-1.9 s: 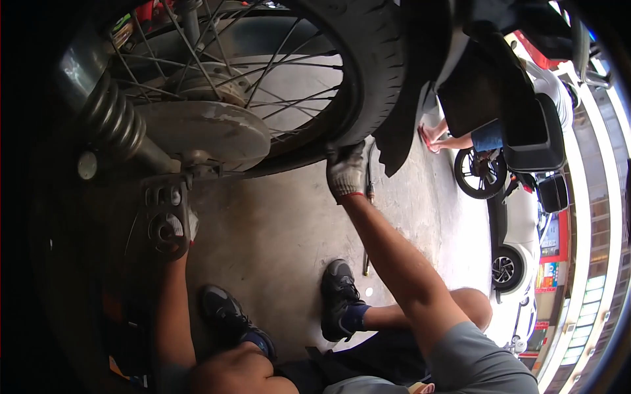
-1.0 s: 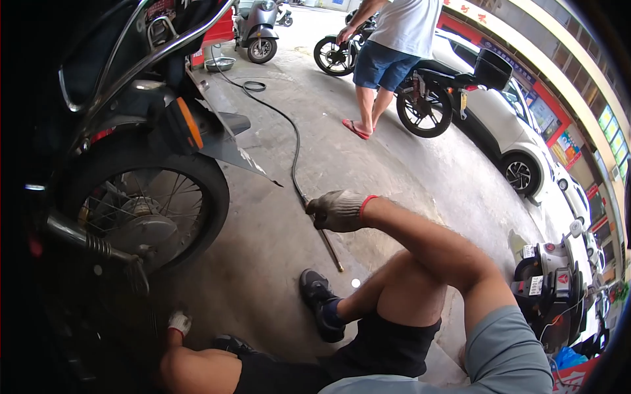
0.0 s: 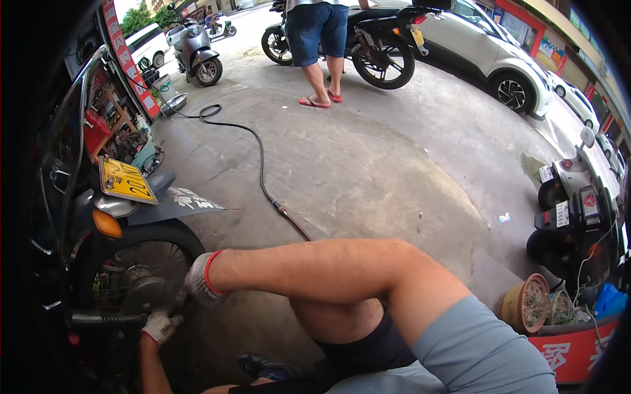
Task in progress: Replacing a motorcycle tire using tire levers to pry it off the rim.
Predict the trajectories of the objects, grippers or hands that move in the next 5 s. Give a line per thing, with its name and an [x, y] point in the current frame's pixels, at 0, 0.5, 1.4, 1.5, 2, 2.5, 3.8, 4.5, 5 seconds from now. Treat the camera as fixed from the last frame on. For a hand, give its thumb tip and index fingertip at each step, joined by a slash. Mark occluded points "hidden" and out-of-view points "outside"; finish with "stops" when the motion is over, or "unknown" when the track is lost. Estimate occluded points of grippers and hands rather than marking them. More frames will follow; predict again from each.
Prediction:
left hand: [182, 320]/[177, 303] [201, 318]/[200, 305] [197, 322]/[200, 306] [198, 322]/[200, 306] [197, 321]/[199, 308] [198, 322]/[200, 310] [196, 322]/[199, 310] [193, 320]/[194, 304] [189, 317]/[189, 302]
right hand: [211, 301]/[212, 295] [218, 293]/[224, 285] [213, 302]/[212, 296] [213, 303]/[212, 297] [213, 303]/[215, 296] [216, 300]/[219, 292] [217, 297]/[219, 288] stops

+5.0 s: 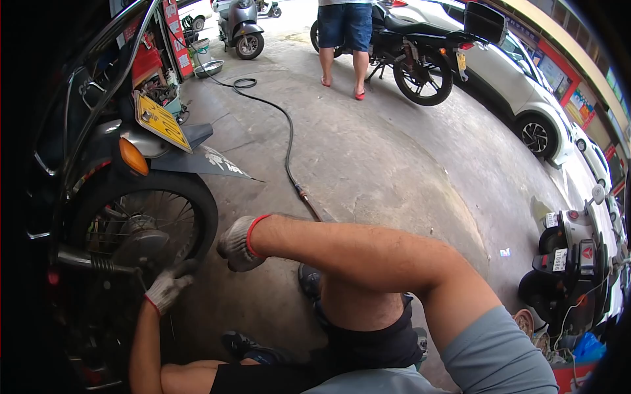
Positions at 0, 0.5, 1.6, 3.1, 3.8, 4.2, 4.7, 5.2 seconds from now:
left hand: [191, 281]/[194, 265] [178, 261]/[178, 247] [192, 261]/[188, 241] [153, 237]/[154, 230] [165, 231]/[160, 220] [166, 229]/[161, 218] [167, 230]/[161, 219] [170, 234]/[164, 219]
right hand: [235, 265]/[236, 255] [236, 263]/[236, 254] [281, 233]/[282, 225] [224, 313]/[215, 311] [242, 314]/[232, 310] stops

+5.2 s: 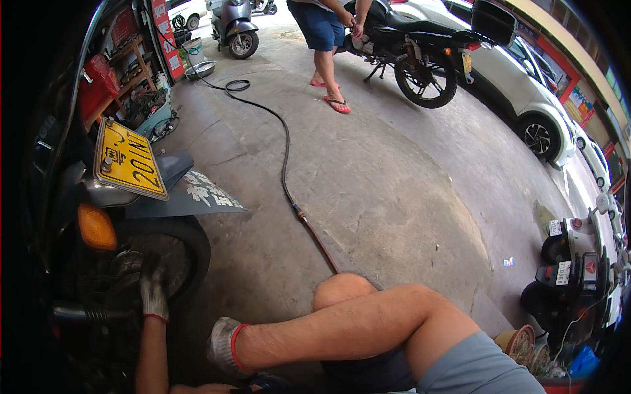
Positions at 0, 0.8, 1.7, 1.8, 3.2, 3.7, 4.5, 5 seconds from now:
spoked motorcycle wheel with black tire: [134, 266] [136, 262] [132, 263] [132, 264] [127, 267] [119, 270] [125, 264] [145, 259]
left hand: [160, 270]/[153, 252] [160, 270]/[154, 253] [168, 268]/[163, 252] [168, 268]/[162, 252] [161, 272]/[155, 254] [131, 262]/[131, 252] [133, 243]/[131, 235] [145, 241]/[142, 241]
right hand: [243, 364]/[236, 359] [252, 364]/[243, 356] [246, 364]/[247, 360] [246, 363]/[247, 360] [257, 363]/[249, 355] [247, 356]/[241, 343] [248, 352]/[244, 341] [267, 361]/[261, 351]

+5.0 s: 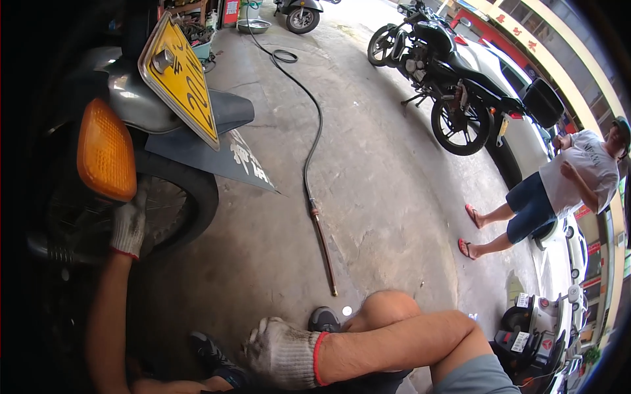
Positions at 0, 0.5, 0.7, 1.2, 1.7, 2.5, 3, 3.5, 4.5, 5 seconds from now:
spoked motorcycle wheel with black tire: [130, 205] [133, 210] [131, 206] [126, 204] [119, 197] [112, 203] [108, 207] [109, 210] [108, 198] [103, 205]
left hand: [138, 184]/[132, 181] [146, 201]/[139, 201] [152, 200]/[144, 200] [160, 198]/[156, 183] [126, 177]/[131, 170] unknown
right hand: [267, 368]/[259, 356] [255, 365]/[258, 354] [257, 363]/[258, 352] [261, 359]/[250, 349] [216, 346]/[203, 338] unknown

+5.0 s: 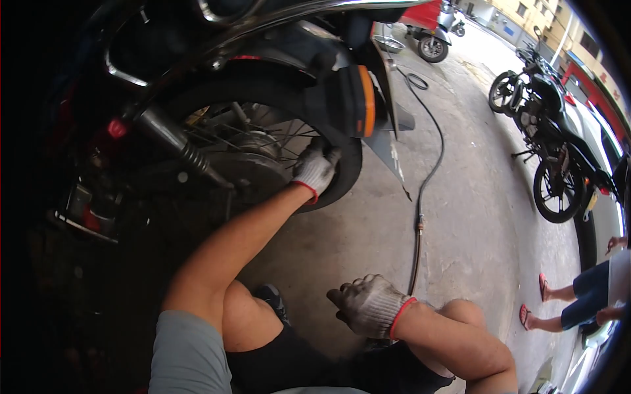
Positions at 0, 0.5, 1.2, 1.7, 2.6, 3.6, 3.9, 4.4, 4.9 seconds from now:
spoked motorcycle wheel with black tire: [258, 144] [245, 145] [251, 143] stops
left hand: [337, 151]/[326, 143] [298, 129]/[291, 126] [331, 175]/[328, 149] [315, 149]/[308, 131] [315, 126]/[320, 129] [312, 141]/[304, 130] [312, 130]/[305, 122] [314, 123]/[315, 121] [295, 114]/[295, 109]

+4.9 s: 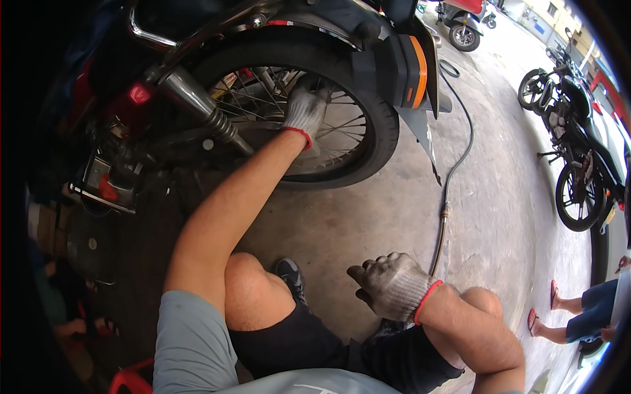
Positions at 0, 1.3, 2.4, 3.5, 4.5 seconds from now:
spoked motorcycle wheel with black tire: [282, 114] [297, 116] [308, 113] [309, 117] [313, 114]
left hand: [328, 88]/[328, 83] [323, 190]/[320, 175] [322, 184]/[325, 178] [304, 187]/[301, 184] [327, 207]/[319, 183]
right hand: [364, 290]/[369, 278] [377, 274]/[375, 257] [357, 176]/[358, 173] [341, 187]/[345, 180] [366, 238]/[357, 230]

